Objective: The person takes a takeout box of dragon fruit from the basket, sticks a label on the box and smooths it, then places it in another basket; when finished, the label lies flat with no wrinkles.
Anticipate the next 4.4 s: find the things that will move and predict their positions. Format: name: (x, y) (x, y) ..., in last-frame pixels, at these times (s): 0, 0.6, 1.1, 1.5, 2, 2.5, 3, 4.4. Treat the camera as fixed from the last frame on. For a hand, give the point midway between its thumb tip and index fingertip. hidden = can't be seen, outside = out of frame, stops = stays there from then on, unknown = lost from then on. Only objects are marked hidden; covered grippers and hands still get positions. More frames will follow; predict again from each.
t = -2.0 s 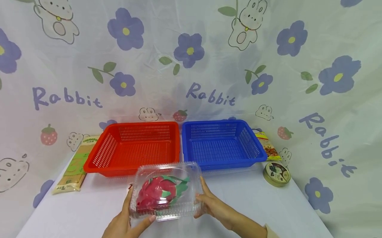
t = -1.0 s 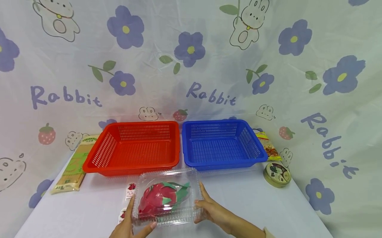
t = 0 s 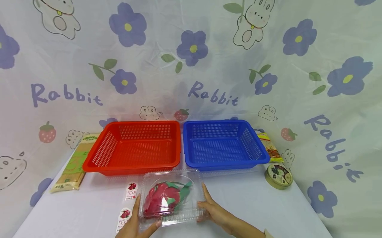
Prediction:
clear plastic box of dragon fruit: (171, 198) (170, 200) (172, 205) stops
white sticker backing strip: (125, 212) (125, 212) (125, 212) (125, 212) (125, 212) (121, 221) (117, 223) hidden
dragon fruit label: (131, 190) (131, 190) (131, 190) (131, 190) (131, 190) (133, 194) (134, 196) (161, 180)
left hand: (144, 211) (135, 212) (118, 206) (120, 203) (122, 205) (122, 207) (120, 212) (150, 193)
right hand: (197, 196) (198, 196) (201, 194) (203, 194) (203, 194) (203, 194) (204, 194) (173, 186)

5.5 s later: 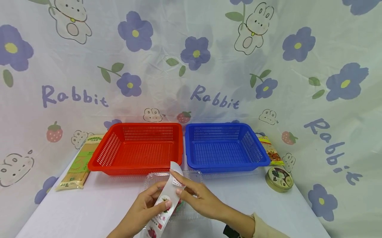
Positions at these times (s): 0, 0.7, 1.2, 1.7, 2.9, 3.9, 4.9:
white sticker backing strip: (165, 203) (163, 203) (148, 208) (118, 215) (126, 211) (123, 230) (123, 230)
dragon fruit label: (176, 179) (179, 174) (185, 169) (185, 168) (180, 183) (179, 184) (178, 186)
left hand: (167, 195) (164, 198) (147, 206) (114, 212) (122, 208) (166, 187) (171, 184)
right hand: (170, 183) (175, 177) (182, 170) (181, 175) (176, 185) (176, 187) (174, 189)

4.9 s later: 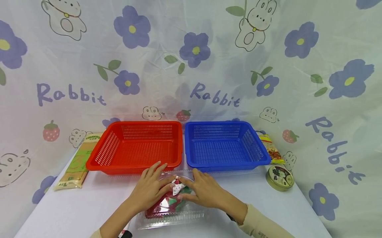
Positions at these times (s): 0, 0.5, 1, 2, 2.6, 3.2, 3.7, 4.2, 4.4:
right hand: (173, 190) (176, 184) (176, 189) (189, 183) (200, 190) (199, 196) (198, 201) stops

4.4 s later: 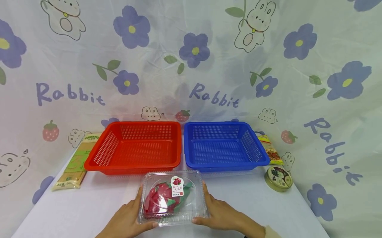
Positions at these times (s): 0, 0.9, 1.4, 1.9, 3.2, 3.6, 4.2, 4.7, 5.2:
clear plastic box of dragon fruit: (172, 198) (173, 197) (172, 196) (173, 197) (176, 187) (176, 187) (175, 182) (183, 172) (190, 164)
dragon fruit label: (177, 186) (177, 187) (176, 185) (178, 185) (180, 175) (181, 174) (184, 168) (191, 159) (198, 152)
left hand: (146, 204) (144, 207) (145, 204) (144, 205) (147, 196) (146, 193) (142, 193) (145, 193) (149, 199)
right hand: (195, 201) (196, 200) (197, 199) (198, 196) (204, 180) (204, 179) (207, 173) (214, 166) (219, 160)

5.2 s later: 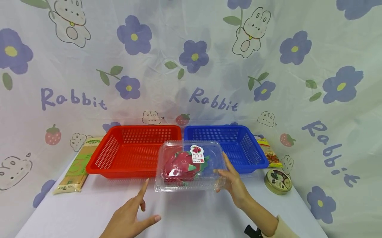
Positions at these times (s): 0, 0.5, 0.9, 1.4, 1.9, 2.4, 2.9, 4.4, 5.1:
clear plastic box of dragon fruit: (190, 165) (195, 160) (198, 157) (202, 155) (204, 153) (204, 152) (204, 151) (210, 145) (211, 145)
dragon fruit label: (198, 154) (201, 150) (205, 146) (207, 144) (210, 142) (209, 142) (209, 140) (215, 135) (216, 135)
left hand: (150, 200) (151, 202) (151, 201) (154, 196) (166, 174) (176, 160) (176, 157) (186, 151) (189, 151)
right hand: (218, 162) (222, 158) (225, 155) (226, 152) (229, 150) (228, 151) (228, 149) (232, 142) (233, 141)

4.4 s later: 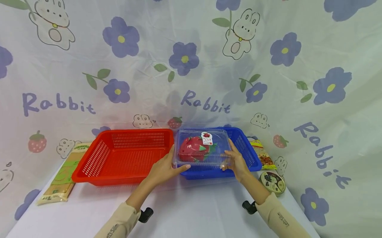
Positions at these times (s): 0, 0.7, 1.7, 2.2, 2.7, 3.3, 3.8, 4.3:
left hand: (177, 155) (180, 155) (180, 155) (182, 163) stops

